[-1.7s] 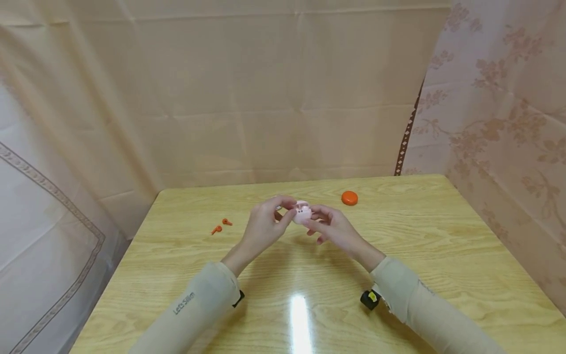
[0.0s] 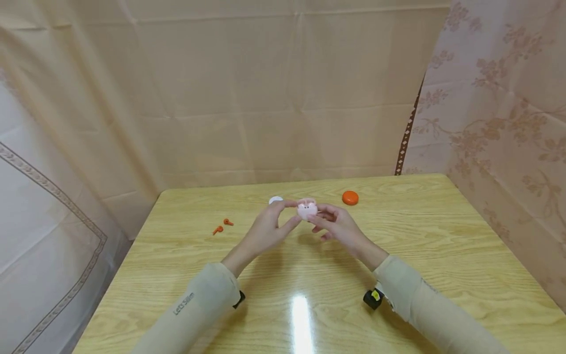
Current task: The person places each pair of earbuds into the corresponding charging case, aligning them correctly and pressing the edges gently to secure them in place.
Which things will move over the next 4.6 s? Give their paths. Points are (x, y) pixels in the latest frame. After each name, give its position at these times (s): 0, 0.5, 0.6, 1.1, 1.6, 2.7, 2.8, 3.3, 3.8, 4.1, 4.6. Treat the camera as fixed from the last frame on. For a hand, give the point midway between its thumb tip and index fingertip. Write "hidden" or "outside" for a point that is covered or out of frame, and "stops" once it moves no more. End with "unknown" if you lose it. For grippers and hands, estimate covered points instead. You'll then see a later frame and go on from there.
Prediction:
pink charging case: (307, 208) (306, 211) (307, 211) (312, 211) (313, 205) (322, 201) stops
left hand: (301, 211) (303, 213) (303, 213) (308, 210) (310, 204) (318, 202) stops
right hand: (310, 213) (310, 215) (310, 214) (317, 208) (318, 202) (324, 198) (324, 198) (324, 197) (325, 198) stops

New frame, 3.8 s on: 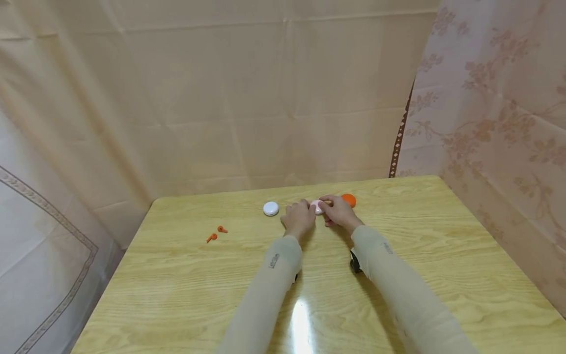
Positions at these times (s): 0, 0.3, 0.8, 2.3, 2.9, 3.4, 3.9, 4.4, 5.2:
orange charging case: (348, 201) (348, 201) (348, 201) (345, 208) (346, 210) (345, 214) (343, 214) (339, 213) (319, 220)
left hand: (313, 207) (312, 207) (316, 207) (340, 214) (340, 217) (339, 217) (341, 214) (338, 212) (316, 211)
right hand: (320, 202) (321, 202) (323, 202) (346, 204) (345, 206) (344, 210) (344, 210) (341, 210) (322, 219)

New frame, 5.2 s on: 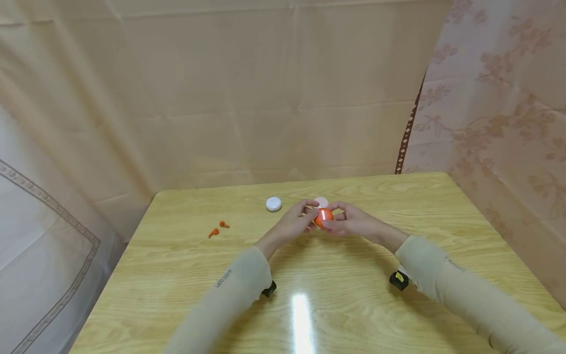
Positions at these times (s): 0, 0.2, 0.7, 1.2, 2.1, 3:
orange charging case: (324, 217) (318, 219) (308, 219) (304, 225) stops
left hand: (320, 208) (316, 209) (304, 214) (302, 221) stops
right hand: (327, 217) (322, 219) (312, 223) (310, 225) (307, 229) (307, 229)

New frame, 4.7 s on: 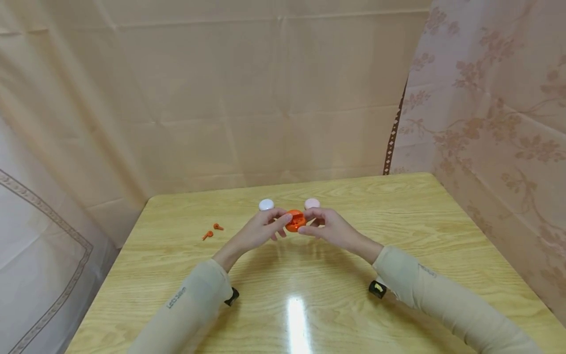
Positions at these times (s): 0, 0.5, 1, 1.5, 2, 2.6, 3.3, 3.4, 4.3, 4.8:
left hand: (294, 219) (292, 219) (290, 216) (291, 214) (289, 213) (283, 213) (233, 232) (228, 232) (217, 239) (216, 240)

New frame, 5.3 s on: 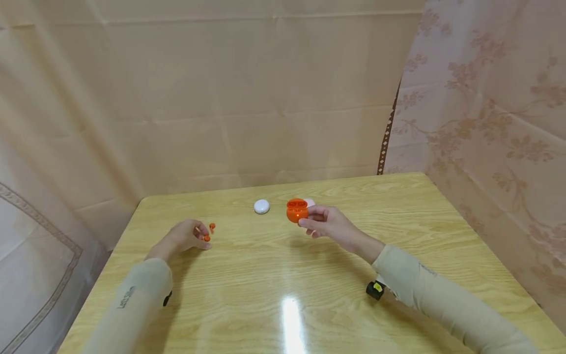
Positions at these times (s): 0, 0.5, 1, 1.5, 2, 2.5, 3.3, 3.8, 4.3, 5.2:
orange earbud: (206, 238) (206, 239) (206, 240) (207, 239) (214, 231) (219, 227) (231, 224) (243, 224) (248, 223) (259, 222)
left hand: (210, 242) (210, 243) (209, 244) (211, 243) (220, 235) (224, 229) (237, 227) (248, 226) (254, 227) (266, 226)

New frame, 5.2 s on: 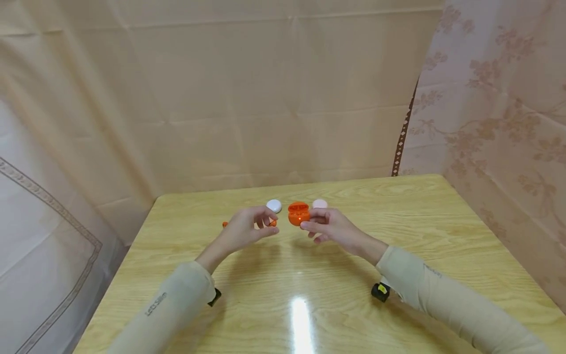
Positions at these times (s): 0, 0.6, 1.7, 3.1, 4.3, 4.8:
orange earbud: (272, 223) (281, 218) (291, 206) stops
left hand: (278, 227) (287, 221) (297, 209) stops

